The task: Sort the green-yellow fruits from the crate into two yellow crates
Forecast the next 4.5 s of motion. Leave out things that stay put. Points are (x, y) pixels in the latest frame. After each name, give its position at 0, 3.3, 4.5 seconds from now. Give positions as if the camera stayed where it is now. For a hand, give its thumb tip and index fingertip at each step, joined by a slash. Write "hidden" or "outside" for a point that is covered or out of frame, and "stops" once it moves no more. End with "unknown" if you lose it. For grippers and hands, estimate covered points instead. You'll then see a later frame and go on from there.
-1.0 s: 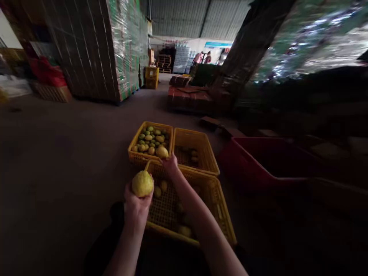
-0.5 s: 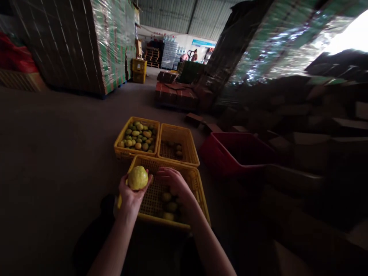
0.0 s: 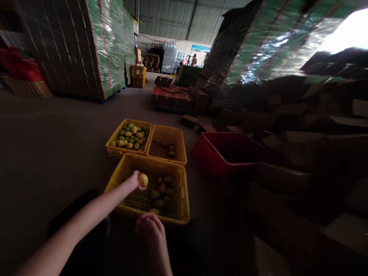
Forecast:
large bumpy yellow citron fruit: hidden (169, 179) (144, 161)
large bumpy green citron fruit: hidden (221, 184) (159, 164)
left hand: (141, 167)/(146, 168) (167, 175)/(168, 176) (142, 148)/(147, 153)
right hand: (146, 216)/(143, 219) (228, 174)/(221, 173) (166, 159)/(160, 154)

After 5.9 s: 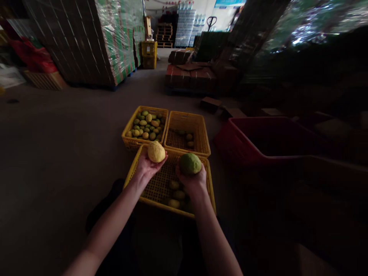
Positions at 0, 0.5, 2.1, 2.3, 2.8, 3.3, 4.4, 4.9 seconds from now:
large bumpy yellow citron fruit: (156, 152) (157, 154) (167, 168) (167, 167) (166, 166) (164, 165) (159, 155) (160, 152)
large bumpy green citron fruit: (190, 164) (187, 162) (184, 171) (184, 171) (183, 170) (183, 167) (184, 159) (188, 160)
left hand: (151, 149)/(158, 145) (149, 144)/(158, 143) (164, 151)/(172, 160) (163, 150)/(172, 160) (165, 150)/(170, 161) (158, 147)/(165, 152) (154, 149)/(161, 146) (153, 143)/(162, 139)
right hand: (197, 158)/(190, 157) (194, 155)/(190, 155) (192, 162)/(183, 159) (192, 162)/(183, 160) (192, 161)/(182, 160) (193, 156)/(183, 158) (193, 155)/(188, 153) (197, 155)/(192, 154)

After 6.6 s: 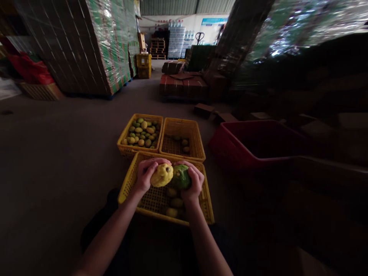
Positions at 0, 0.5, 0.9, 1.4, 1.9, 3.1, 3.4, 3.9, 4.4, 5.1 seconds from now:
large bumpy yellow citron fruit: (162, 175) (161, 168) (160, 174) (189, 171) (175, 183) (181, 170) (182, 168) (184, 169) (183, 170) (178, 164)
large bumpy green citron fruit: (182, 176) (181, 168) (166, 157) (155, 162) (156, 172) (160, 164) (149, 160) (154, 165) (152, 165) (150, 159)
left hand: (156, 163)/(168, 165) (157, 153)/(165, 153) unknown
right hand: (190, 168)/(179, 165) (191, 161)/(183, 157) (156, 175)/(159, 162) (193, 166)/(192, 162) (175, 184)/(177, 169) unknown

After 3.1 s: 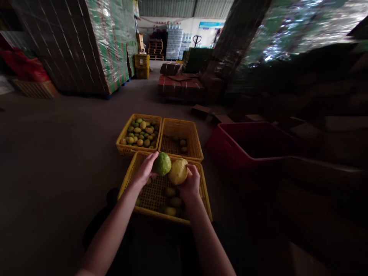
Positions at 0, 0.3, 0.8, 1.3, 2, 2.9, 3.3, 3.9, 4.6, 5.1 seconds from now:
large bumpy yellow citron fruit: (182, 169) (183, 167) (185, 168) (184, 169) (179, 163) (185, 180) (186, 183) (185, 182) (184, 177) (175, 169)
large bumpy green citron fruit: (162, 163) (150, 159) (155, 164) (154, 164) (151, 159) (156, 179) (156, 181) (155, 178) (156, 175) (157, 160)
left hand: (158, 153)/(161, 153) (146, 151)/(159, 155) (152, 153)/(159, 152) (151, 155)/(157, 152) (144, 151)/(151, 150) (157, 159)/(157, 169) (157, 163)/(157, 173) (155, 160)/(155, 168) (155, 158)/(157, 164) (147, 153)/(155, 151)

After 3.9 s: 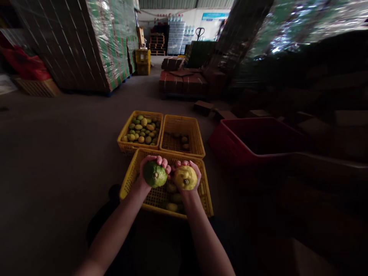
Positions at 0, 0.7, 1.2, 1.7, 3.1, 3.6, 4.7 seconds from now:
large bumpy yellow citron fruit: (185, 178) (185, 172) (174, 158) (182, 161) (175, 162) (177, 165) (179, 153)
large bumpy green citron fruit: (155, 174) (156, 171) (157, 156) hidden (155, 166) (157, 172) (152, 163)
left hand: (156, 156)/(155, 165) (156, 154)/(157, 160) (148, 150)/(156, 147) unknown
right hand: (190, 161)/(185, 166) (187, 159)/(183, 160) (184, 165)/(178, 160) (179, 184)/(193, 170) (188, 176)/(185, 166) (184, 170)/(175, 168) (194, 161)/(182, 151)

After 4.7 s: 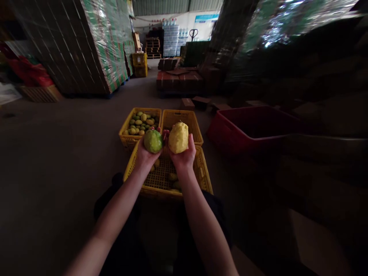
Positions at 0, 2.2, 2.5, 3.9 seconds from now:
large bumpy yellow citron fruit: (178, 138) (201, 140) (186, 154) (179, 132)
large bumpy green citron fruit: (152, 141) (152, 127) hidden hidden
left hand: (148, 135)/(153, 129) (146, 124)/(151, 125) (161, 168)/(162, 170) (151, 173)/(153, 174)
right hand: (190, 134)/(178, 127) (218, 133)/(210, 128) (195, 146)/(189, 145) unknown

